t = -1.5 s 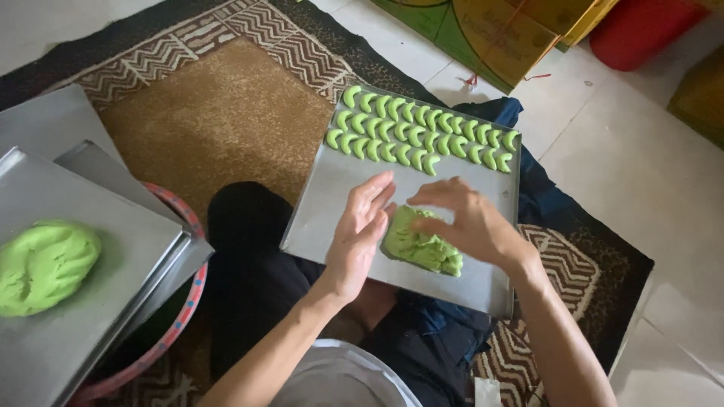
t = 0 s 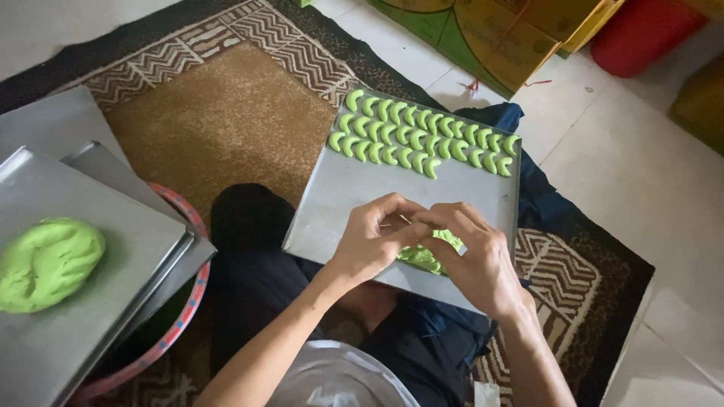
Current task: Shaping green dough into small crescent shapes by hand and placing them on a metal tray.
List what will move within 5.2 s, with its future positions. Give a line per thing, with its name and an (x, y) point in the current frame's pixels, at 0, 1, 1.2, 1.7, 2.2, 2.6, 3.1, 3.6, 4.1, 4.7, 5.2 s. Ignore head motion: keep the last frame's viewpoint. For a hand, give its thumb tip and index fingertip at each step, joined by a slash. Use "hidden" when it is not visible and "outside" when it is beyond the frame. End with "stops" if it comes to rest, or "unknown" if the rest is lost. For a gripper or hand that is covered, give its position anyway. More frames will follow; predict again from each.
left hand: (426, 232)/(424, 218) (404, 216)/(410, 205) (403, 217)/(406, 219) (417, 224)/(426, 236) (352, 169)/(400, 153) (345, 177)/(400, 158) (344, 172)/(403, 152) (342, 173)/(398, 149) (342, 174)/(400, 153) (357, 184)/(413, 166) (337, 174)/(389, 150)
right hand: (421, 240)/(416, 212) (423, 238)/(420, 217) (423, 236)/(430, 199) (411, 241)/(410, 220) (351, 314)/(351, 239) (364, 311)/(353, 229) (376, 295)/(367, 222) (372, 296)/(365, 227) (375, 313)/(369, 231) (369, 305)/(362, 231) (373, 317)/(358, 241)

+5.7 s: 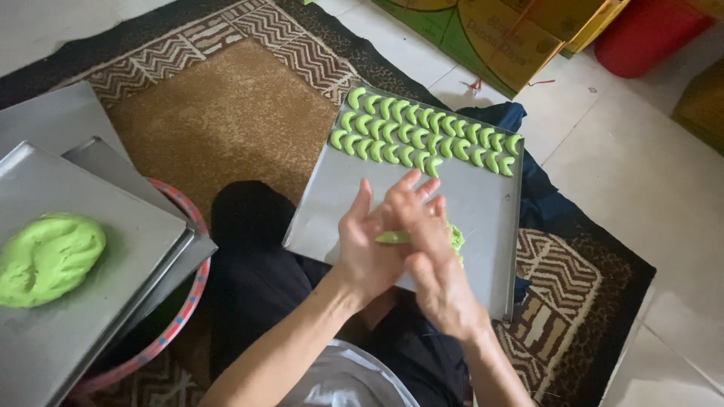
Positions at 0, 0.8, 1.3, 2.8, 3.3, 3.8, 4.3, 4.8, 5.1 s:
small green dough piece: (393, 237) (427, 220) (436, 216) (440, 210) (426, 203) (434, 206) (471, 176) (457, 174) (453, 172)
left hand: (362, 180)/(419, 173) (417, 220)/(427, 210) (423, 222)/(429, 202) (417, 227)/(427, 194) (416, 209)/(429, 184) (420, 218)/(432, 192) (449, 236)/(420, 161) (389, 224)/(376, 171) (386, 222)/(375, 173)
right hand: (413, 257)/(394, 200) (423, 224)/(432, 208) (429, 220)/(441, 202) (435, 213)/(446, 197) (422, 219)/(447, 188) (435, 211)/(447, 197) (478, 179)/(484, 164) (462, 177)/(463, 162) (456, 174)/(454, 162)

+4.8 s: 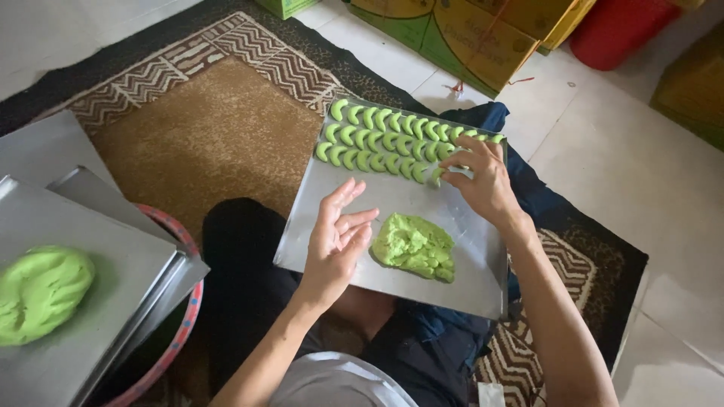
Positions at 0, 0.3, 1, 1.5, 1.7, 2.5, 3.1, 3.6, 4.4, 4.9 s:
left hand: (370, 231)/(353, 180) (367, 230)/(353, 181) (364, 230)/(360, 191) (365, 230)/(362, 193) (364, 231)/(361, 194) (361, 230)/(359, 197) (394, 249)/(382, 188) (385, 250)/(383, 184) (382, 253)/(388, 194) (383, 255)/(395, 214)
right hand: (443, 179)/(442, 164) (437, 176)/(434, 164) (439, 183)/(439, 177) (451, 175)/(444, 170) (448, 175)/(442, 168) (441, 171)/(441, 164) (394, 237)/(386, 211) (386, 251)/(394, 216) (404, 239)/(403, 221) (410, 248)/(414, 231)

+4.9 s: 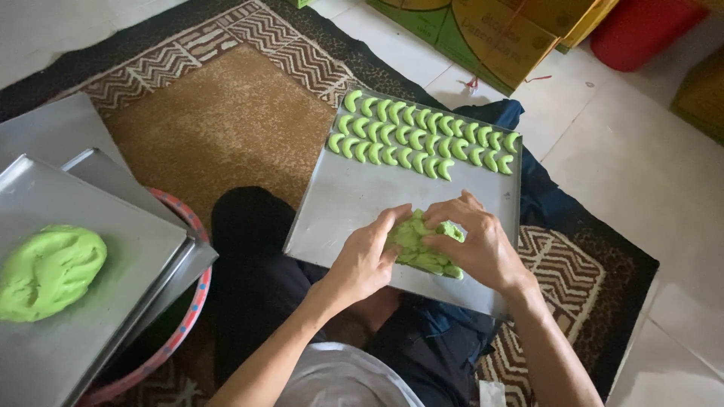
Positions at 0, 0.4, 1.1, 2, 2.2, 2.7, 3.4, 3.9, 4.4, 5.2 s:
small green dough piece: hidden hidden (444, 218) (432, 213) (430, 212) (429, 222) (416, 221) (407, 220) (402, 222) hidden
left hand: (394, 251)/(409, 210) (395, 248)/(413, 213) (404, 199)/(419, 169) (391, 188)/(411, 168) (430, 217)/(440, 200) (418, 211)/(432, 203) (432, 226)/(438, 237) (403, 206)/(421, 205) (397, 202)/(413, 192) (346, 180)/(410, 166)
right hand: (422, 245)/(427, 228) (441, 236)/(444, 226) (443, 223)/(438, 211) (431, 235)/(446, 215) (428, 216)/(434, 208) (423, 231)/(429, 210) (420, 238)/(424, 227) (428, 234)/(436, 213) (443, 227)/(451, 187) (367, 299)/(366, 226)

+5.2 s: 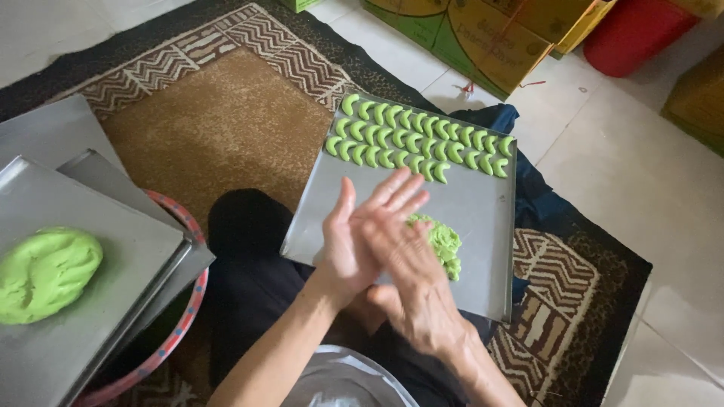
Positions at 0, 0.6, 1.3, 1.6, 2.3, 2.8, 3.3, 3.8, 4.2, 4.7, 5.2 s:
small green dough piece: hidden hidden (356, 235) (362, 235) (374, 236) (383, 237) (408, 223) (418, 227) (414, 224) (409, 221) (413, 225)
left hand: (344, 181)/(408, 167) (332, 175)/(389, 153) (336, 177)/(393, 157) (337, 178)/(393, 158) (342, 179)/(396, 163) (353, 186)/(409, 179) (397, 201)/(421, 195) (400, 204)/(430, 211) (419, 230)/(423, 232) (407, 220)/(415, 224) (413, 225)/(413, 230)
right hand: (366, 298)/(364, 226) (366, 315)/(350, 245) (370, 304)/(352, 237) (365, 308)/(353, 234) (376, 297)/(361, 225) (397, 260)/(389, 196) (401, 229)/(406, 212) (419, 230)/(422, 211) (411, 238)/(415, 221) (451, 223)/(442, 206) (420, 230)/(415, 221)

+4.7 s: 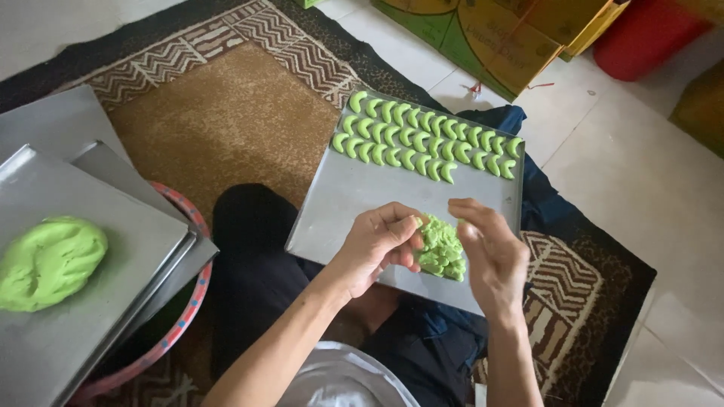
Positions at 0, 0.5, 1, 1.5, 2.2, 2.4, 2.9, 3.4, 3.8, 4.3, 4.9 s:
small green dough piece: (416, 222) (421, 226) (425, 231) (426, 230) (418, 238) (401, 242) (374, 256) (390, 252) (388, 252) stops
left hand: (415, 221)/(423, 225) (421, 226)/(420, 231) (419, 221)/(436, 217) (425, 232)/(437, 220) (382, 195)/(436, 194) (364, 186)/(421, 179) (345, 177)/(396, 160) (361, 188)/(415, 176) (352, 184)/(397, 173) (364, 198)/(411, 190) (364, 185)/(424, 177)
right hand: (459, 225)/(451, 208) (427, 231)/(423, 222) (438, 225)/(440, 220) (428, 235)/(429, 218) (405, 245)/(411, 220) (389, 244)/(394, 223) (412, 312)/(366, 265) (408, 292)/(374, 245) (391, 314)/(364, 269) (376, 296)/(360, 244) (390, 268)/(386, 235)

